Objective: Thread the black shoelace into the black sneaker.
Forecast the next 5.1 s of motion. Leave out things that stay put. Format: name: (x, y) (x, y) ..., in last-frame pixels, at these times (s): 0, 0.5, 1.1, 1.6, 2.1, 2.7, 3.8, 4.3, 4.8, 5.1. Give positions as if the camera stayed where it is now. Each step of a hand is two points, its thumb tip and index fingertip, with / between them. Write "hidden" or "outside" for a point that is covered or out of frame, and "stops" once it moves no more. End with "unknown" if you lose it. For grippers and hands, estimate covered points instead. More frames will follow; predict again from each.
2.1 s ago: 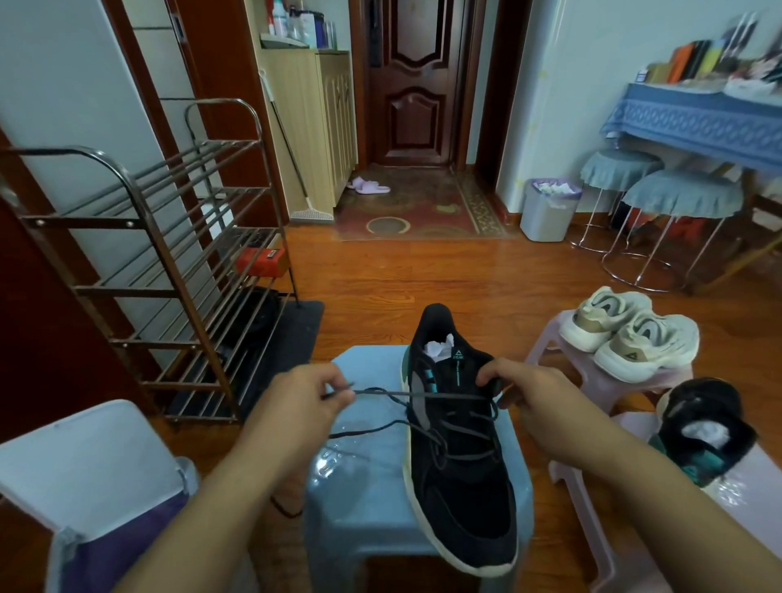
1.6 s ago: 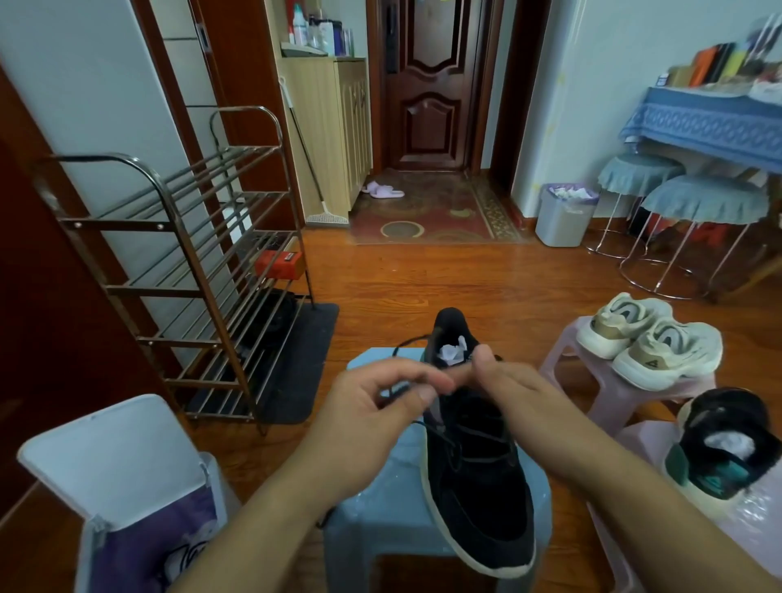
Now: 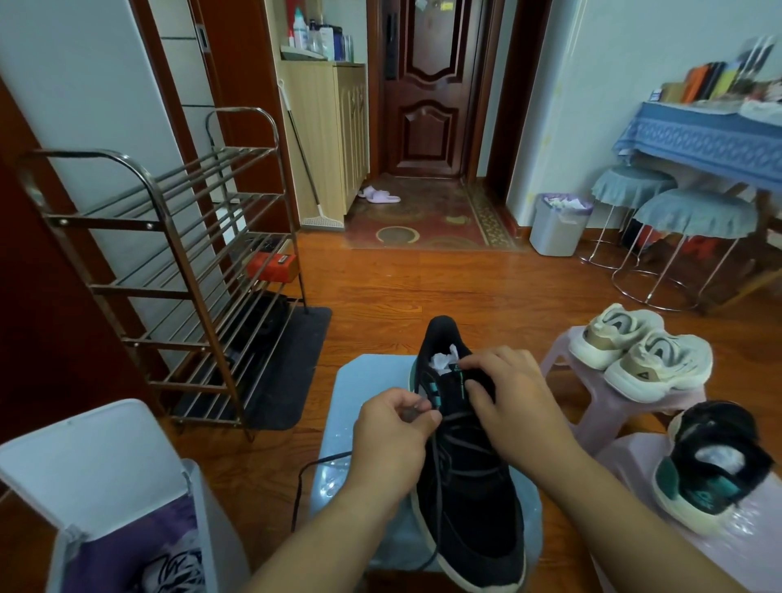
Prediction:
black shoelace: (440, 440) (446, 439) (440, 426) (445, 426) (443, 418) (465, 406) (458, 425) (459, 423) (475, 431) (487, 435)
left hand: (435, 411)/(432, 406) (441, 397)/(434, 404) (450, 394)/(434, 392) (447, 406)/(439, 388) (433, 397)/(435, 377) (404, 400)/(448, 367) (436, 397)/(433, 411) (419, 393)/(449, 357) (454, 413)/(461, 395) (465, 421)/(477, 392)
right hand: (469, 378)/(458, 360) (463, 392)/(451, 367) (449, 396)/(439, 376) (453, 392)/(436, 375) (449, 391)/(448, 387) (507, 347)/(506, 352) (464, 379)/(464, 325) (451, 367)/(448, 368) (611, 358)/(600, 315) (511, 399)/(515, 411)

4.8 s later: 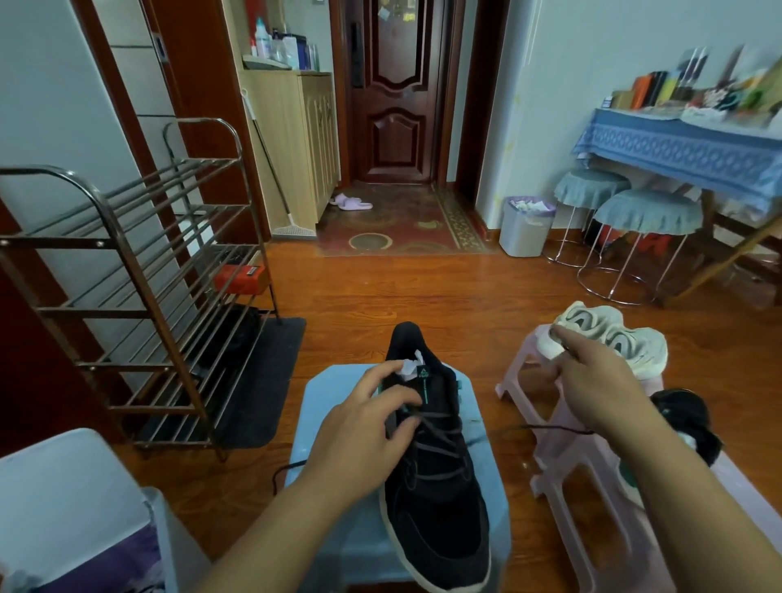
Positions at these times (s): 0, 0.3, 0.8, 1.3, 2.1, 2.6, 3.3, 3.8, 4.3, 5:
black shoelace: (442, 435) (452, 439) (452, 441) (441, 437) (446, 414) (431, 432) (416, 435) (410, 435) (417, 422) (453, 464)
left hand: (419, 419)/(425, 401) (429, 427)/(441, 397) (430, 426)/(438, 391) (430, 428)/(439, 391) (427, 429)/(435, 385) (410, 395)/(407, 371) (331, 405)/(348, 417) (400, 427)/(409, 444) (330, 377)/(349, 384) (420, 427)/(438, 424)
right hand: (565, 356)/(555, 315) (474, 402)/(478, 413) (466, 392)/(463, 404) (446, 368)/(450, 377) (492, 327)/(489, 341) (432, 385)/(434, 376) (493, 383)/(486, 385) (404, 459)/(402, 459) (654, 398)/(650, 400) (476, 429)/(479, 439)

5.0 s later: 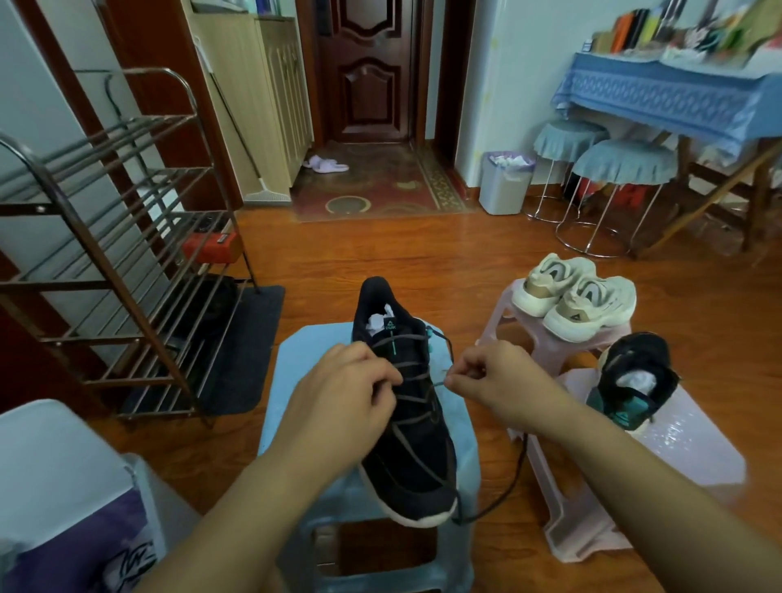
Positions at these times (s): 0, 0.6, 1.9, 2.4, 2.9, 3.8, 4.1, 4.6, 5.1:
black sneaker: (406, 403) (409, 406) (411, 404) (404, 406) (399, 407) (402, 405) (408, 402) (393, 400) (390, 401)
black shoelace: (420, 410) (424, 413) (423, 395) (386, 381) (389, 385) (397, 393) (379, 387) (359, 381) (379, 387)
left hand: (386, 376)/(404, 372) (409, 379)/(426, 370) (414, 371)/(422, 373) (184, 341)/(198, 326) (312, 333)/(316, 338) (372, 380)/(363, 398) (208, 427)/(198, 444) (133, 384)/(130, 394) (324, 382)/(337, 386)
right hand: (443, 376)/(445, 385) (441, 377)/(440, 386) (427, 387)/(410, 358) (436, 376)/(412, 361) (426, 351)/(412, 336) (439, 363)/(404, 341) (454, 360)/(426, 349) (452, 361)/(422, 353) (475, 314)/(472, 329)

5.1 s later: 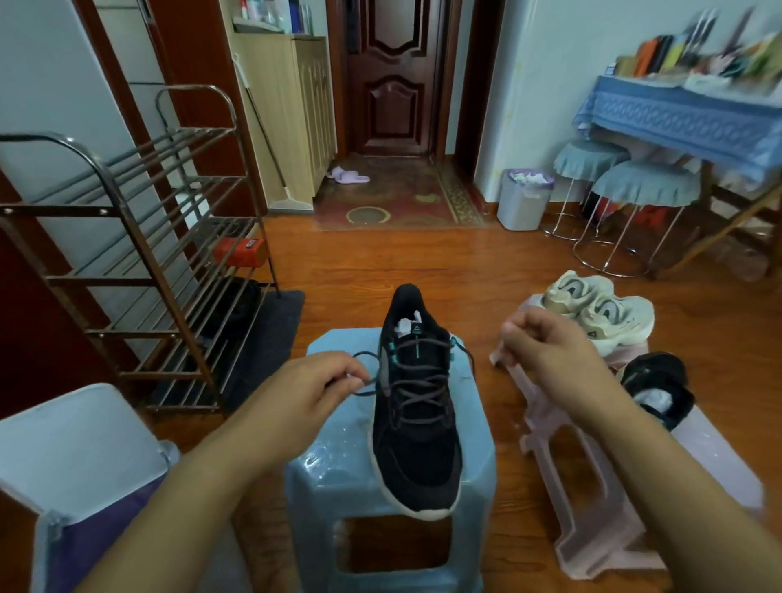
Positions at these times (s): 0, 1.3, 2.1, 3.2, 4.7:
black shoelace: (411, 386) (436, 379) (418, 388) stops
left hand: (361, 379)/(372, 383) (456, 424)/(467, 441) (403, 380)/(409, 380) (404, 371)/(409, 371) (395, 374)/(411, 368)
right hand: (501, 324)/(498, 338) (445, 360)/(408, 392) (443, 398)/(449, 397) (443, 383)/(445, 391) (441, 383)/(446, 392)

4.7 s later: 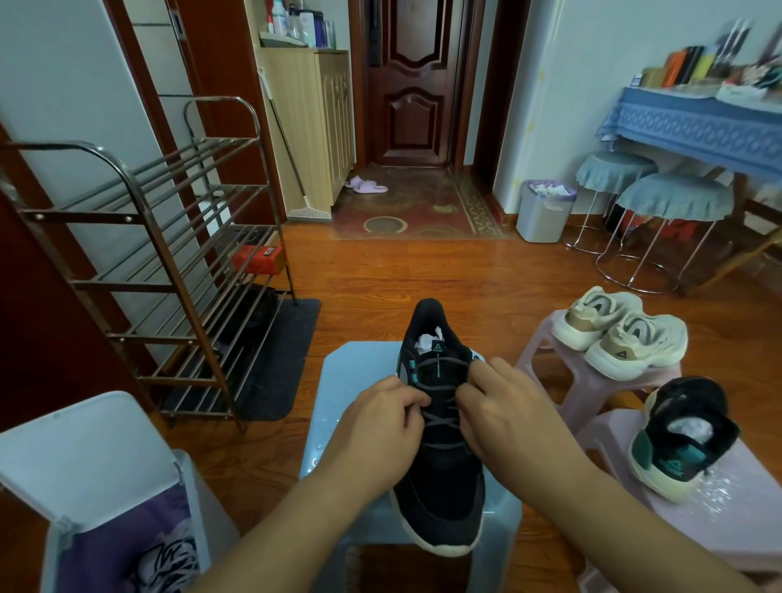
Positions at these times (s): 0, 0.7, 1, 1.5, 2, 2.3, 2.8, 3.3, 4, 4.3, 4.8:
black shoelace: (440, 410) (439, 402) (443, 401) (420, 396) (429, 404) (432, 403) (406, 396) (409, 407) (421, 405) (423, 392) (433, 400)
left hand: (415, 394)/(431, 388) (433, 402)/(432, 399) (435, 398)/(432, 404) (295, 354)/(305, 357) (411, 377)/(403, 375) (421, 386)/(412, 375) (152, 384)/(135, 376) (344, 368)/(355, 360) (353, 439)/(368, 440) (424, 425)/(439, 407) (394, 388)/(397, 404)
right hand: (463, 406)/(469, 415) (454, 408)/(453, 410) (450, 408)/(453, 409) (447, 408)/(457, 404) (449, 413)/(456, 404) (448, 410)/(454, 403) (448, 410)/(455, 387) (427, 366)/(424, 383) (464, 389)/(452, 382) (414, 400)/(423, 414) (511, 346)/(507, 363)

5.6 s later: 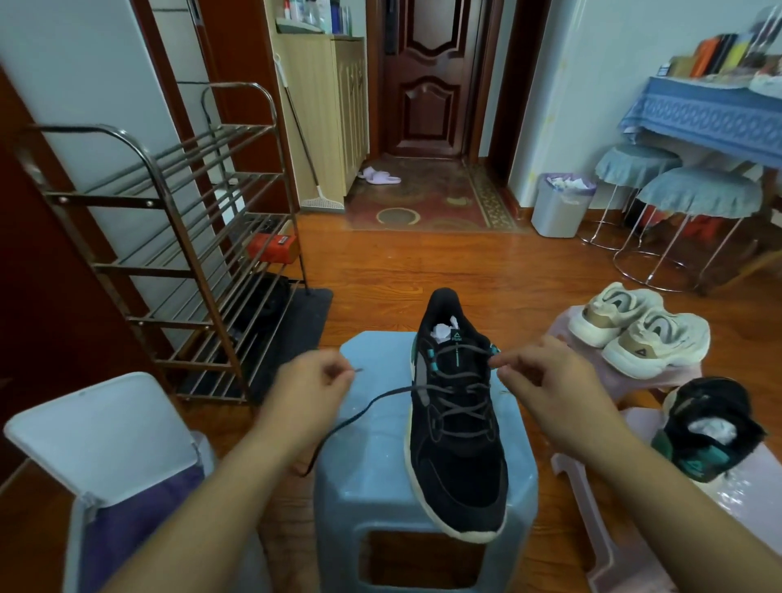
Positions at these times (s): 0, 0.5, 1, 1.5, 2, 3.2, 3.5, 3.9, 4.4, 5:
black shoelace: (434, 391) (438, 393) (439, 388) (436, 385) (434, 386) (466, 381) (469, 385) stops
left hand: (348, 372)/(351, 379) (416, 384)/(414, 398) (419, 375)/(420, 389) (424, 375)/(424, 383) (414, 373)/(450, 345) (426, 370)/(442, 330) (434, 379)/(445, 331) (455, 385)/(450, 326) stops
right hand: (498, 367)/(487, 363) (453, 389)/(452, 361) (454, 385)/(449, 381) (439, 385)/(434, 374) (443, 380)/(439, 382) (626, 385)/(637, 400) (593, 385)/(607, 398) (511, 374)/(504, 367) (492, 369)/(492, 375) (493, 367)/(493, 371)

